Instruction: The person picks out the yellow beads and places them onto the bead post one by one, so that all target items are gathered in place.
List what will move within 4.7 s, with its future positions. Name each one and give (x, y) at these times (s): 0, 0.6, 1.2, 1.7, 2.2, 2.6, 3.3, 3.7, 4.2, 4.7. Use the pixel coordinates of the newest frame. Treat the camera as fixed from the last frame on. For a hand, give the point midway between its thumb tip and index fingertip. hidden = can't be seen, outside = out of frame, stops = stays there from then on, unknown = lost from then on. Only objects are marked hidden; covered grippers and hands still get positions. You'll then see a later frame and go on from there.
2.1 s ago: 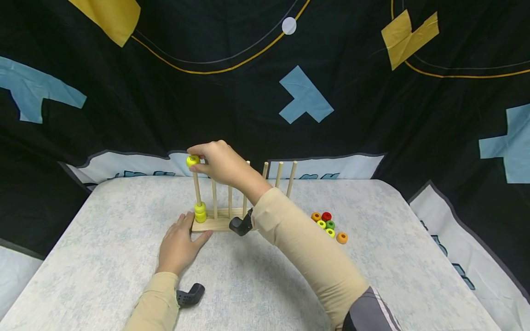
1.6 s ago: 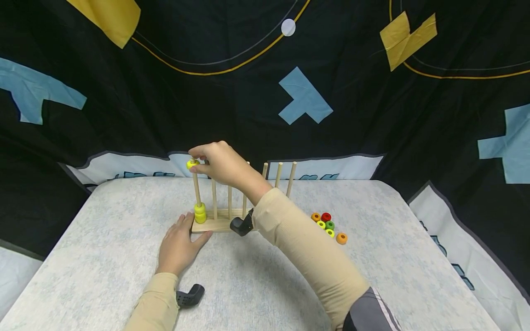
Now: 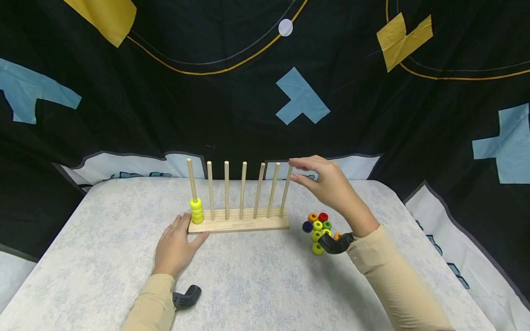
yellow bead: (318, 248) (318, 248) (318, 248) (317, 247) (321, 235) (325, 202) (290, 147) (253, 142) (201, 150) (189, 158)
right hand: (282, 172) (311, 222) (311, 248) (307, 247) (310, 234) (314, 203) (282, 150) (245, 145) (194, 154) (182, 161)

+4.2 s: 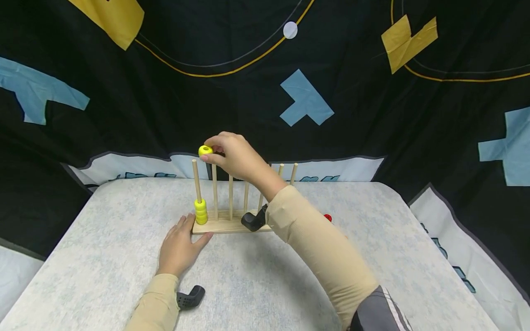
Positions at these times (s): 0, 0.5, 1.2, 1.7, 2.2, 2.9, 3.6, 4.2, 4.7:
yellow bead: (205, 151) (194, 158) (194, 163) (199, 198) stops
right hand: (199, 155) (186, 162) (187, 167) (187, 167) (195, 158) (264, 175) (319, 225) (319, 236) (319, 237)

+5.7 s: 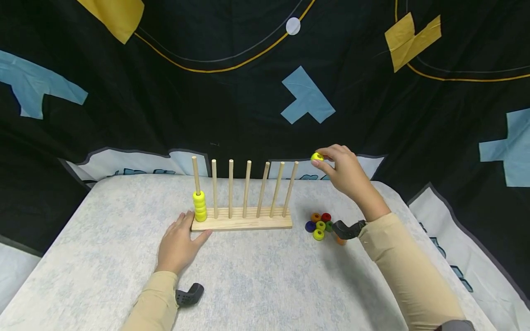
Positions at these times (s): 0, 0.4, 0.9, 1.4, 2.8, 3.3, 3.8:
yellow bead: (317, 158) (280, 144) (226, 141) (195, 152) (194, 159) (198, 189) (198, 189)
right hand: (306, 161) (270, 146) (217, 144) (186, 156) (185, 164) (189, 157) (222, 162)

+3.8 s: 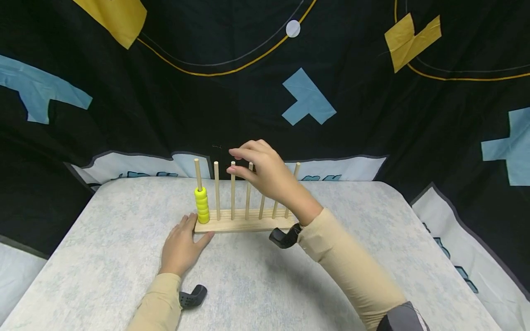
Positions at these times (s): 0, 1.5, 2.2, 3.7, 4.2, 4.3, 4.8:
yellow bead: hidden (320, 235) (320, 235) (316, 240) (318, 216) (321, 204) (296, 150)
right hand: (224, 163) (316, 232) (311, 234) (306, 240) (309, 215) (309, 204) (286, 152)

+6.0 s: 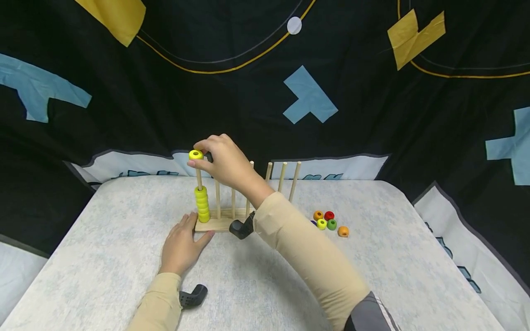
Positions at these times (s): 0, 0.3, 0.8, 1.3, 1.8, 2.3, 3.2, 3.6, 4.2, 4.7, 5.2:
yellow bead: (195, 155) (196, 160) (200, 184) stops
yellow bead: (321, 223) (321, 223) (321, 223) (321, 223) (321, 223) (321, 223) (321, 224) (325, 209) (311, 153) (261, 140) (202, 149)
right hand: (187, 158) (188, 161) (189, 161) (223, 154) (304, 178) (315, 215) (311, 223) (314, 208) (300, 154) (250, 143) (195, 151)

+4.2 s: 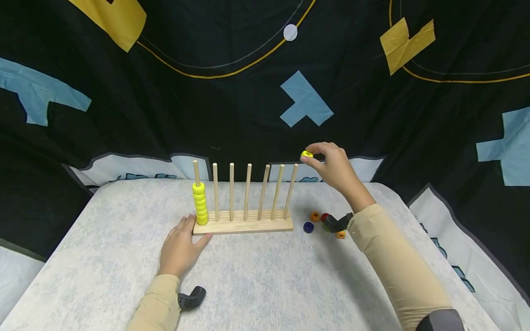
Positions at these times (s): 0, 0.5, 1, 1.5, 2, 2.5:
yellow bead: (307, 155) (258, 143) (201, 151) (195, 160) (195, 163) (197, 180)
right hand: (296, 156) (248, 146) (193, 154) (186, 162) stops

